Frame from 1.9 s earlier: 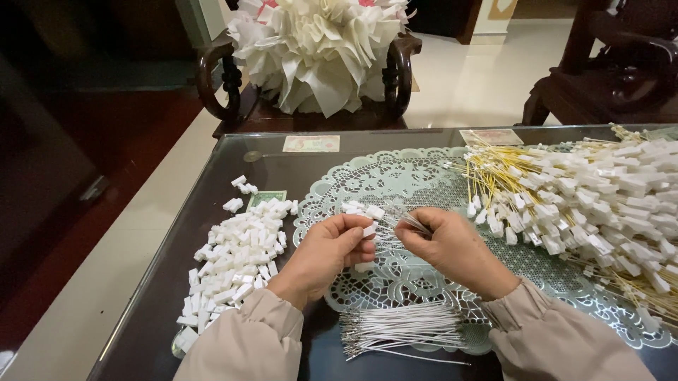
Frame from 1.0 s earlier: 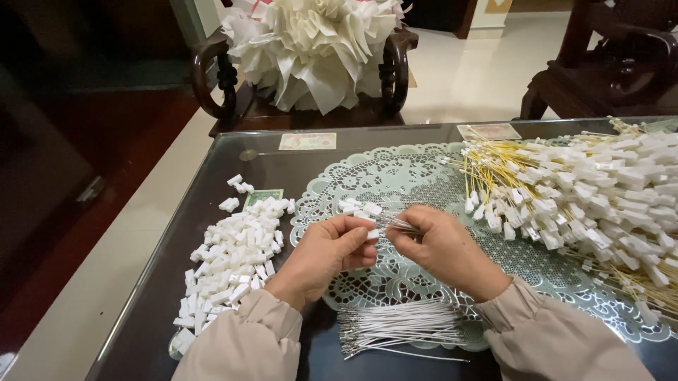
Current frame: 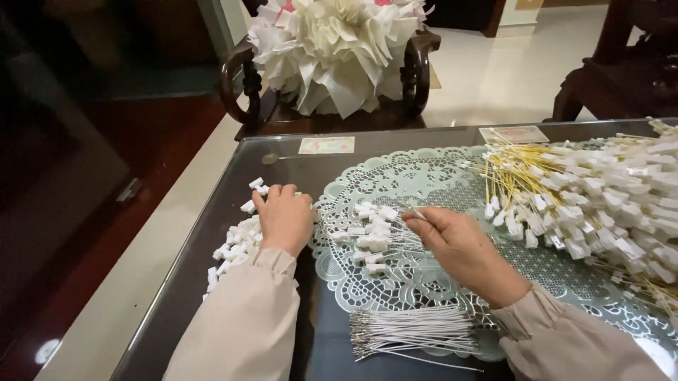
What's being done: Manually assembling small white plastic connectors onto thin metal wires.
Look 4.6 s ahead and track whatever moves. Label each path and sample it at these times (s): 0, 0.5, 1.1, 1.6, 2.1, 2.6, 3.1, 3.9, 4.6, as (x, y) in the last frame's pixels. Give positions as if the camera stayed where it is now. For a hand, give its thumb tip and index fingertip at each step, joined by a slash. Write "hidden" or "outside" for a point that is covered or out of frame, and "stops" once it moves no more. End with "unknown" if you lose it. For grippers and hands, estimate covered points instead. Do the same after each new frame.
bunch of thin white wires: (420, 216) (413, 226) (410, 231) (409, 233) (419, 226) (414, 230) (407, 229) (400, 235) (419, 216)
left hand: (311, 212)/(307, 205) (359, 226)/(362, 211) (380, 236)/(386, 234) (381, 231)/(386, 231) (363, 227)/(379, 223) (368, 227)/(378, 223) (372, 228)/(379, 225) (377, 231)/(383, 228) (299, 241)/(299, 237)
right hand: (411, 226)/(402, 227) (404, 231)/(401, 240) (401, 241)/(396, 246) (393, 243)/(393, 247) (404, 236)/(399, 237) (405, 242)/(400, 240) (402, 241)/(399, 238) (393, 244)/(392, 242) (411, 223)/(407, 225)

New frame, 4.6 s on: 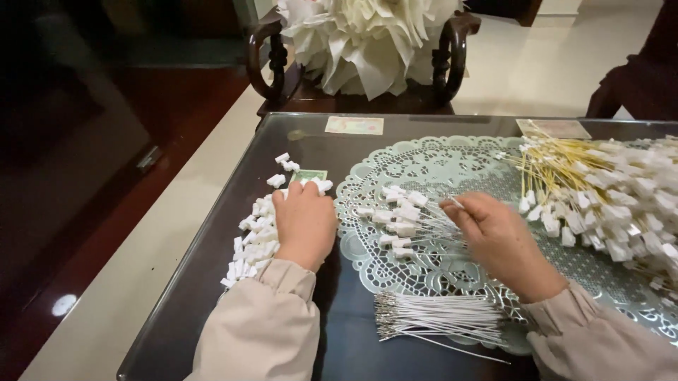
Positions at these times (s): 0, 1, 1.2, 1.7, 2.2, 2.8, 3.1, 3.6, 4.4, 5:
bunch of thin white wires: (456, 203) (448, 217) (439, 221) (449, 216) (451, 216) (447, 222) (444, 223) (440, 223) (453, 202) (441, 206)
left hand: (326, 218)/(326, 215) (406, 223)/(406, 210) (414, 228)/(416, 221) (403, 219)/(413, 214) (398, 214)/(404, 201) (407, 220)/(413, 210) (409, 224)/(414, 217) (411, 226)/(416, 219) (323, 218)/(336, 215) (333, 212)/(334, 210)
right hand: (448, 209)/(441, 211) (434, 222)/(427, 228) (426, 227)/(422, 236) (433, 227)/(429, 230) (441, 225)/(432, 233) (438, 229)/(430, 234) (432, 230)/(427, 231) (430, 231)/(426, 234) (446, 205)/(438, 221) (441, 213)/(435, 229)

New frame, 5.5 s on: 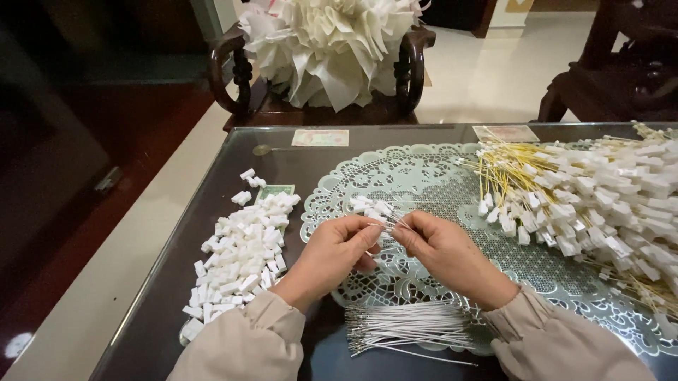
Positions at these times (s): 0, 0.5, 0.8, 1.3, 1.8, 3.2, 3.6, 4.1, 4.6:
bunch of thin white wires: (403, 224) (413, 223) (414, 225) (410, 226) (405, 229) (415, 207) (400, 224) (404, 227) (405, 232)
small white plastic connector: (380, 226) (364, 227) (368, 232) (372, 234) (377, 235) hidden hidden hidden hidden
small white plastic connector: hidden hidden hidden hidden hidden hidden (319, 197) (379, 230) (378, 236)
left hand: (379, 228)/(384, 227) (362, 229)/(371, 218) (361, 230)/(373, 226) (365, 230)/(374, 226) (370, 230)/(376, 226) (293, 199)/(295, 202) (328, 216)/(333, 202) (375, 225)/(380, 224) (374, 224)/(377, 232)
right hand: (396, 233)/(396, 244) (396, 240)/(392, 243) (401, 238)/(393, 237) (401, 237)/(394, 235) (396, 242)/(389, 241) (408, 212)/(399, 224) (398, 229)/(394, 239) (391, 237)/(388, 240) (392, 236)/(390, 236)

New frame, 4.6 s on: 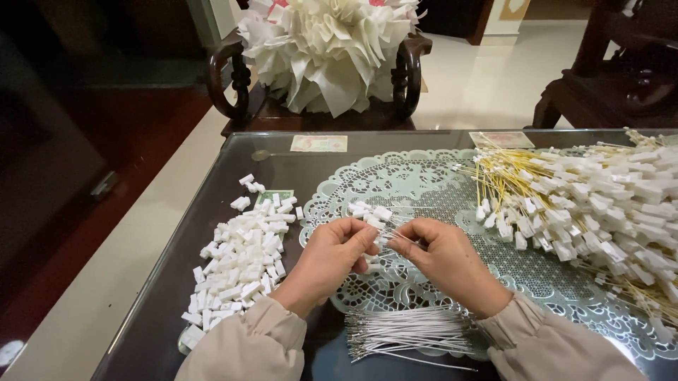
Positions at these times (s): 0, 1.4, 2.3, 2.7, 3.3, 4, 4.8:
bunch of thin white wires: (405, 237) (411, 231) (413, 231) (409, 234) (406, 233) (407, 221) (413, 227)
small white plastic connector: (378, 241) (370, 228) (371, 228) (376, 232) (377, 232) hidden hidden
left hand: (374, 230)/(378, 237) (364, 227)/(364, 219) (361, 228)/(362, 221) (367, 231)/(368, 223) (369, 232)/(370, 225) (295, 218)/(305, 206) (364, 227)/(377, 221)
right hand: (393, 242)/(390, 241) (400, 239)/(393, 238) (402, 237)/(393, 239) (395, 239)/(392, 240) (396, 241)/(389, 240) (404, 230)/(395, 231) (395, 237)/(393, 241)

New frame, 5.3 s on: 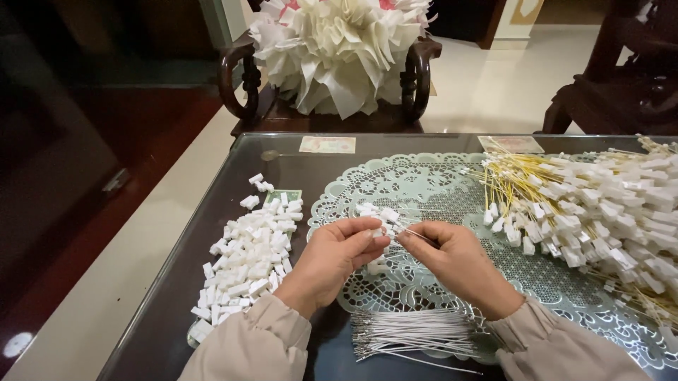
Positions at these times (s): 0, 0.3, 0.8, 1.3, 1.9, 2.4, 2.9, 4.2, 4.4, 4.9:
bunch of thin white wires: (415, 234) (415, 235) (423, 229) (423, 230) (418, 232) (418, 233) (414, 238) (415, 220) (406, 231) (403, 237)
left hand: (370, 234)/(379, 223) (378, 237)/(383, 230) (368, 236)/(380, 225) (370, 237)/(379, 226) (374, 238)/(382, 230) (374, 239)/(383, 232) (379, 242)/(384, 234) (302, 224)/(301, 224) (320, 201)/(319, 206) (383, 233)/(389, 236)
right hand: (404, 239)/(395, 242) (403, 244)/(394, 247) (409, 237)/(403, 242) (410, 240)/(403, 245) (407, 242)/(398, 241) (406, 242)/(399, 241) (401, 244)/(394, 244) (413, 228)/(413, 239) (406, 238)/(401, 250) (398, 241)/(393, 248)

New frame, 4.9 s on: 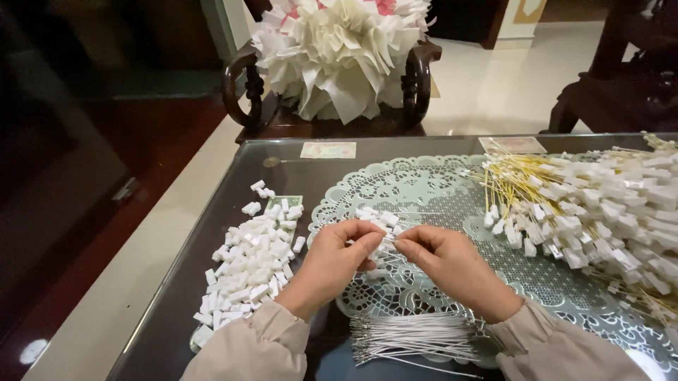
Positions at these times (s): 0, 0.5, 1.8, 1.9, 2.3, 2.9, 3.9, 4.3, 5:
bunch of thin white wires: (400, 240) (414, 240) (419, 236) (419, 236) (415, 240) (409, 242) (409, 228) (400, 244) (400, 243)
small white plastic connector: (385, 238) (387, 241) (372, 232) (371, 232) (378, 237) (379, 240) hidden hidden hidden
left hand: (380, 237)/(386, 240) (383, 242)/(388, 242) (365, 235)/(369, 225) (364, 234)/(369, 224) (370, 239)/(375, 227) (373, 242)/(378, 232) (301, 228)/(314, 225) (365, 240)/(371, 228) (363, 233)/(368, 231)
right hand: (395, 244)/(391, 251) (396, 247)/(391, 245) (405, 242)/(396, 248) (406, 241)/(397, 247) (405, 244)/(396, 250) (397, 247)/(390, 245) (407, 235)/(405, 246) (398, 249)/(392, 249) (399, 247)/(397, 249)

